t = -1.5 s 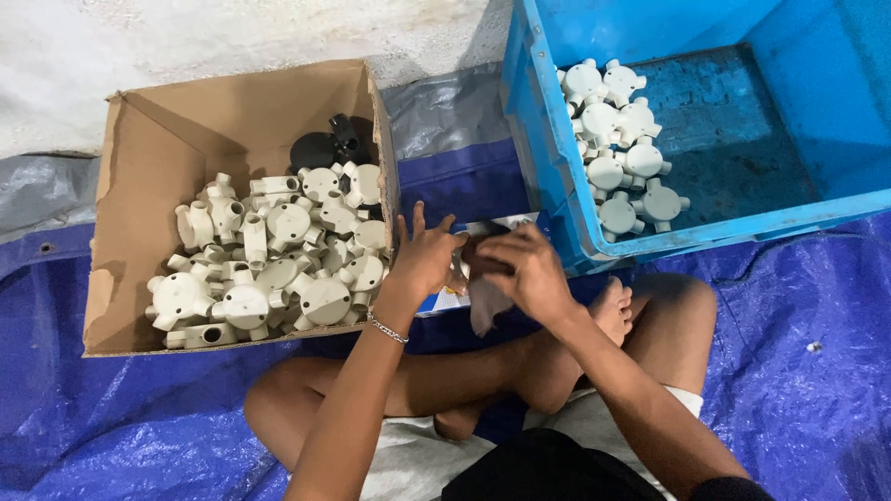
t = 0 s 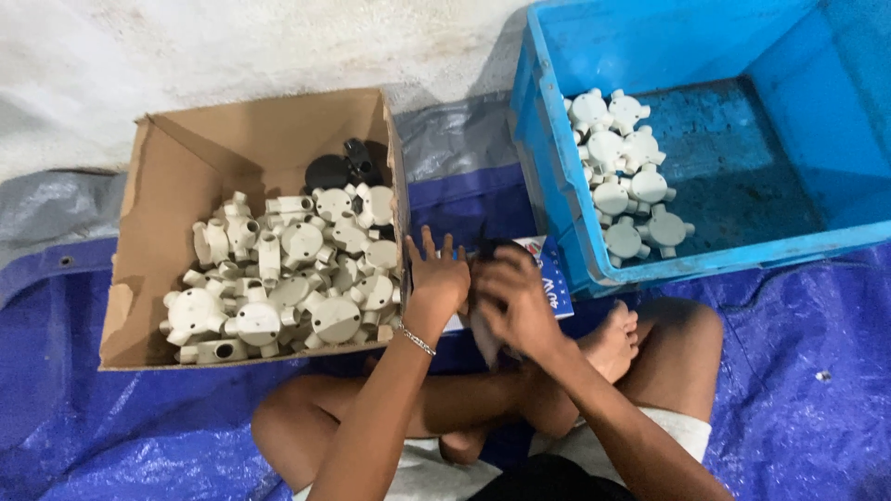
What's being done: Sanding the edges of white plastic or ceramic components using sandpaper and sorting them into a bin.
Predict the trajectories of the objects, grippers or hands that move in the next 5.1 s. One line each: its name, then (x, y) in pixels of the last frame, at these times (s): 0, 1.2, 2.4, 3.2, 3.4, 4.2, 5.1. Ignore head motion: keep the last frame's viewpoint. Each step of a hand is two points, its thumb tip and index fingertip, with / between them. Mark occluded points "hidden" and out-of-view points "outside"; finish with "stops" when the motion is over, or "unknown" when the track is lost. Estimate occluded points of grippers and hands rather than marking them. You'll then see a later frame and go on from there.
white plastic junction box: (468, 289) (477, 288) (482, 285) (487, 283) (483, 284) (488, 282) (498, 278)
brown sanding cloth: (490, 295) (502, 282) (509, 287) (517, 286) (504, 286) (513, 288) (522, 292)
left hand: (465, 307)/(459, 250) (477, 308)/(460, 253) (480, 310)/(461, 250) (489, 311)/(461, 252) (483, 306)/(461, 251) (492, 316)/(473, 260) (491, 297)/(487, 268)
right hand: (476, 303)/(474, 288) (484, 310)/(478, 291) (510, 293)/(496, 270) (520, 286)/(506, 259) (502, 320)/(485, 292) (521, 274)/(513, 254) (542, 282)/(526, 266)

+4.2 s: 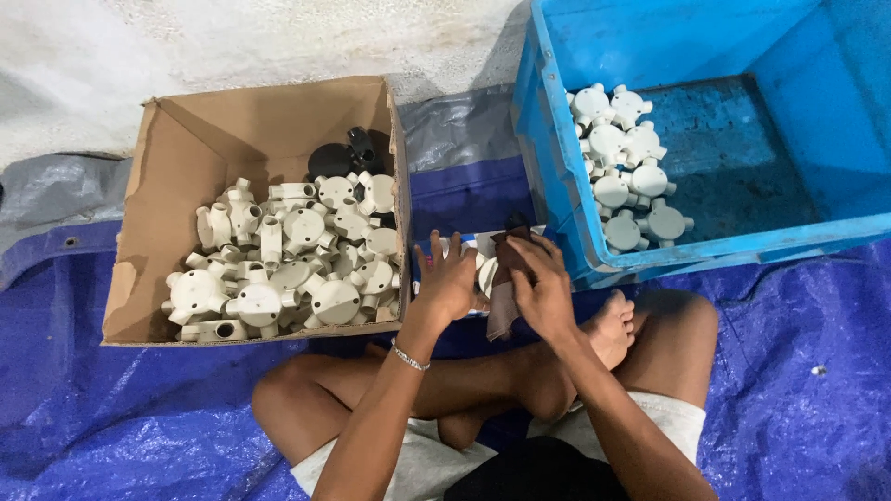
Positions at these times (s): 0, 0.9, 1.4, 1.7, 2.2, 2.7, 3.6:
white plastic junction box: (484, 274) (494, 268) (479, 274) (474, 265) (475, 267) (476, 269) (487, 251)
brown sanding cloth: (508, 278) (516, 281) (492, 285) (492, 274) (486, 288) (492, 276) (526, 271)
left hand: (487, 308)/(470, 252) (486, 288)/(483, 259) (471, 285)/(476, 254) (474, 288)/(468, 256) (468, 278)/(475, 251) (466, 275)/(470, 250) (496, 267)/(483, 253)
right hand: (516, 265)/(508, 245) (536, 272)/(521, 255) (499, 263)/(477, 246) (508, 275)/(482, 254) (497, 245)/(475, 222) (490, 272)/(476, 250) (553, 265)/(546, 243)

